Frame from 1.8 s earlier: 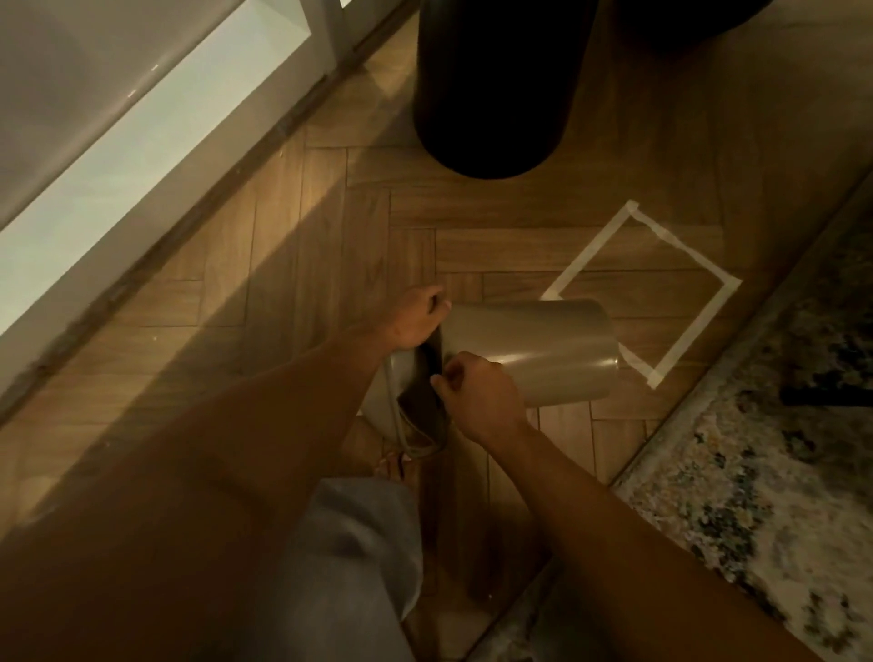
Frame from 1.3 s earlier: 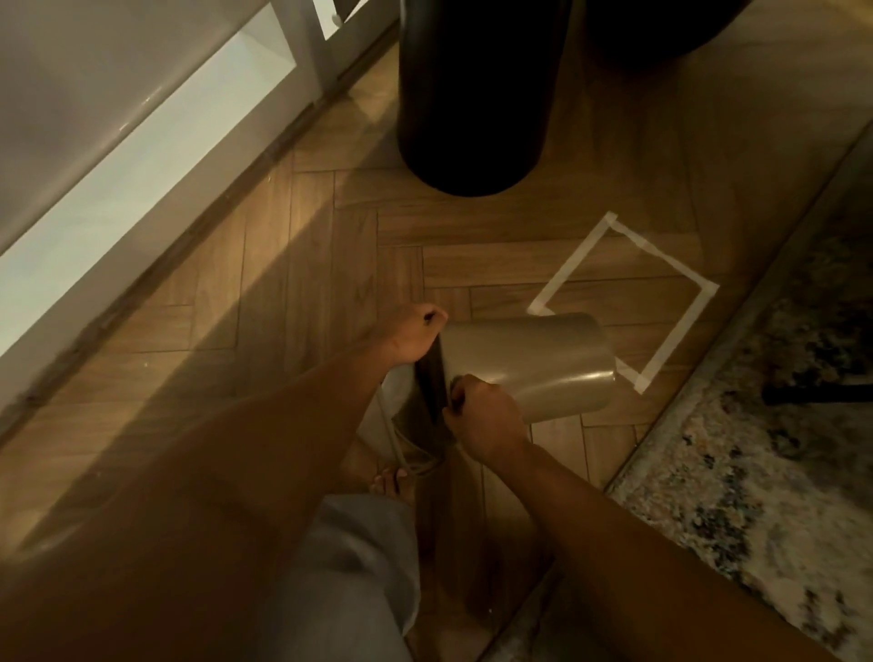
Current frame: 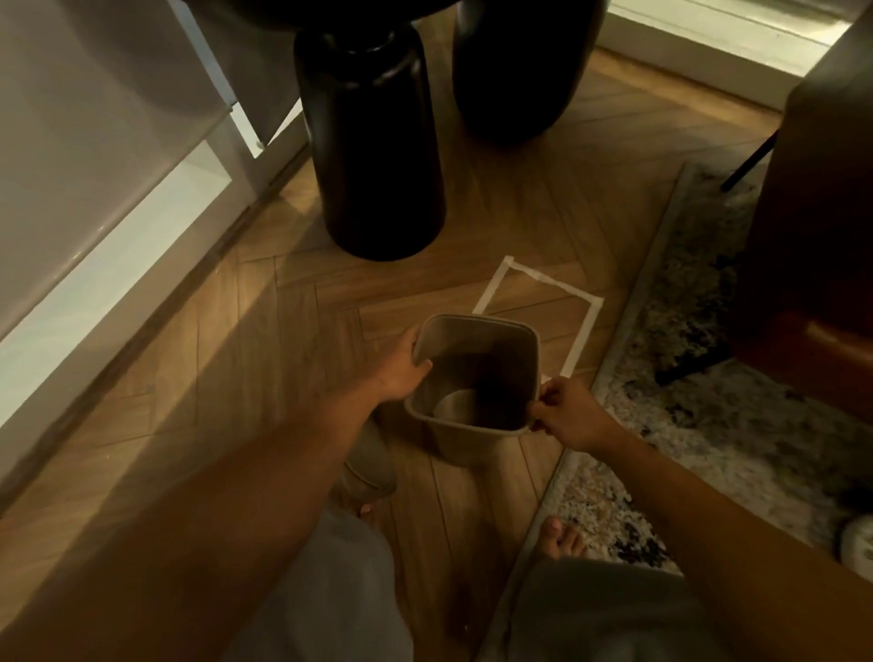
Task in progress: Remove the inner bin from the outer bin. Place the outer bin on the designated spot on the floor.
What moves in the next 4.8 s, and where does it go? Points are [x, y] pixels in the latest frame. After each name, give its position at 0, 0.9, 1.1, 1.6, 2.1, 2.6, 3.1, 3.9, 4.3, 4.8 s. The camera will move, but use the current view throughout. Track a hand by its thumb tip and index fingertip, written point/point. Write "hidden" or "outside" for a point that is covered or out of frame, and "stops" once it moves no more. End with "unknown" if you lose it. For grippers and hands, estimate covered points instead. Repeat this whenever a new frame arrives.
beige plastic bin body: [475, 385] [499, 397] [501, 397] [504, 402] [503, 404] [493, 410] stops
beige bin lid with white swing flap: [368, 461] [368, 461] [368, 461] [368, 461] [368, 461] [368, 461] [342, 447] [348, 391] [399, 304] [478, 289]
left hand: [433, 359]/[424, 323] [461, 377]/[461, 335] [450, 384]/[455, 335] [445, 385]/[462, 340] [444, 367]/[436, 331] [342, 367]/[335, 356] [294, 414]/[294, 412] [288, 360]/[291, 357] [316, 308]/[299, 285] [424, 267]/[410, 245]
right hand: [531, 406]/[540, 410] [549, 433]/[559, 431] [553, 428]/[569, 364] [551, 439]/[566, 365] [549, 407]/[573, 359] [430, 368]/[434, 330] [330, 420]/[334, 391] [339, 389]/[332, 377] [413, 318]/[405, 308] [526, 305]/[511, 283]

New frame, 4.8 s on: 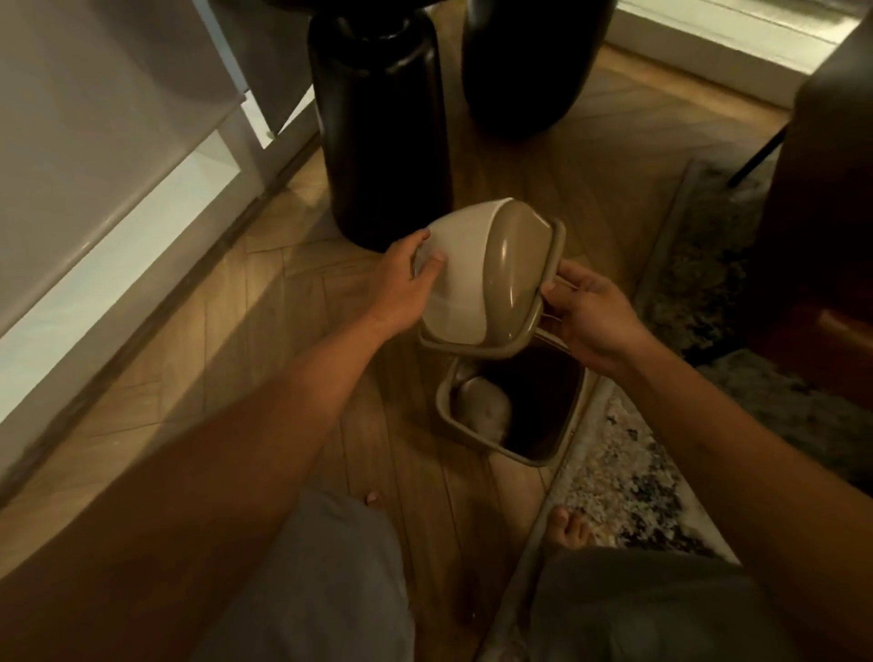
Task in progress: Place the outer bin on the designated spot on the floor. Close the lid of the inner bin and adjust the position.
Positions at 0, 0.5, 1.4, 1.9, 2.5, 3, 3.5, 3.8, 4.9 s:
beige bin lid with white swing flap: [488, 277] [519, 292] [512, 374] [506, 378] [508, 381] [521, 369] [551, 342] [562, 324] [553, 295]
left hand: [439, 251]/[425, 229] [465, 257]/[468, 263] [481, 356]/[473, 324] [474, 365]/[463, 333] [481, 365]/[469, 340] [495, 331]/[490, 332] [530, 320]/[500, 306] [537, 309]/[514, 292] [525, 336]/[510, 280]
right hand: [542, 289]/[527, 268] [603, 316]/[592, 294] [584, 421]/[589, 410] [571, 429]/[580, 408] [576, 416]/[586, 395] [558, 389]/[588, 349] [578, 368]/[620, 321] [586, 349]/[628, 306] [560, 352]/[621, 306]

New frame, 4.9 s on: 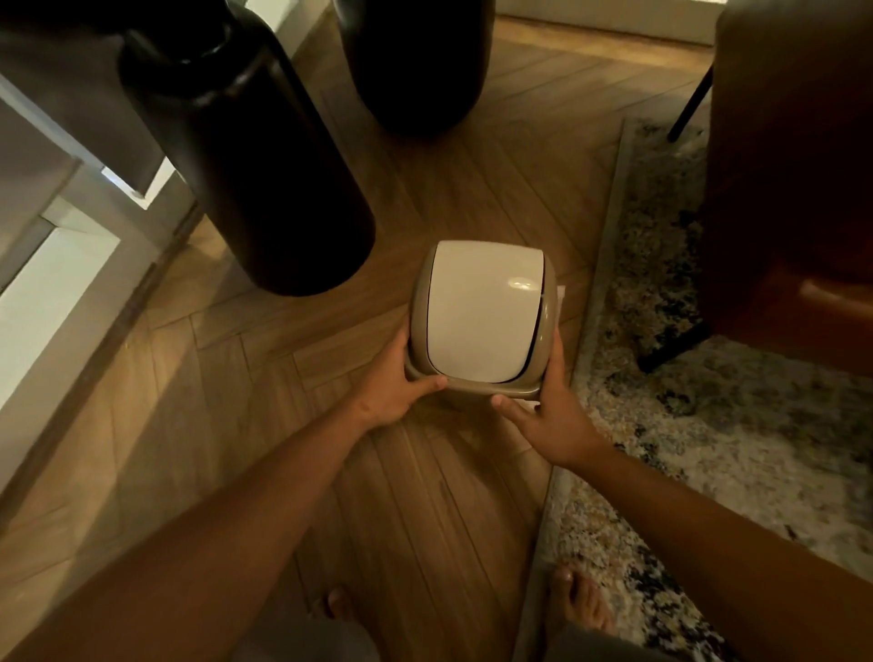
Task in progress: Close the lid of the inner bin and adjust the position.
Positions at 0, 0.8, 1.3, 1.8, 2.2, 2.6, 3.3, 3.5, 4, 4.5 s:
beige plastic bin body: hidden [462, 345] [469, 300] [469, 293] [477, 298] [490, 322] [508, 347] [504, 343] [497, 323] [496, 322]
beige bin lid with white swing flap: [484, 314] [468, 265] [472, 217] [468, 207] [487, 212] [505, 235] [527, 263] [522, 258] [517, 236] [515, 235]
left hand: [449, 381]/[421, 314] [432, 327]/[404, 278] [439, 278]/[413, 231] [438, 263]/[407, 198] [460, 277]/[426, 215] [461, 292]/[442, 234] [474, 316]/[458, 249] [469, 308]/[461, 247] [464, 283]/[458, 237] [462, 281]/[456, 235]
right hand: [491, 395]/[555, 320] [490, 329]/[535, 279] [491, 277]/[531, 227] [508, 264]/[520, 200] [524, 275]/[533, 214] [540, 306]/[569, 251] [553, 332]/[584, 263] [547, 333]/[574, 255] [537, 311]/[567, 236] [539, 308]/[572, 230]

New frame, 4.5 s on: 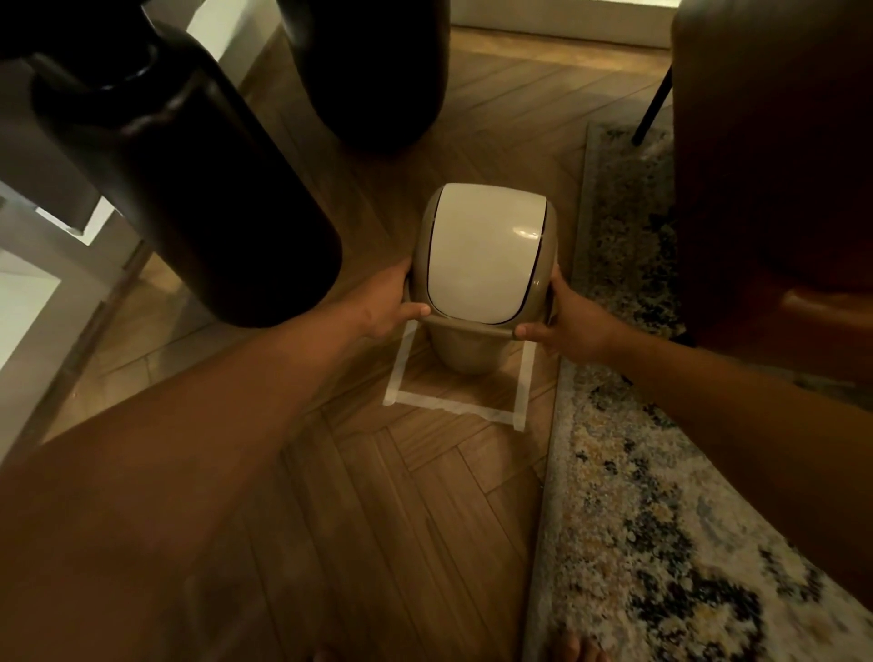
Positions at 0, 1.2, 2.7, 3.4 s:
left hand: [431, 308]/[422, 258] [433, 323]/[410, 226] stops

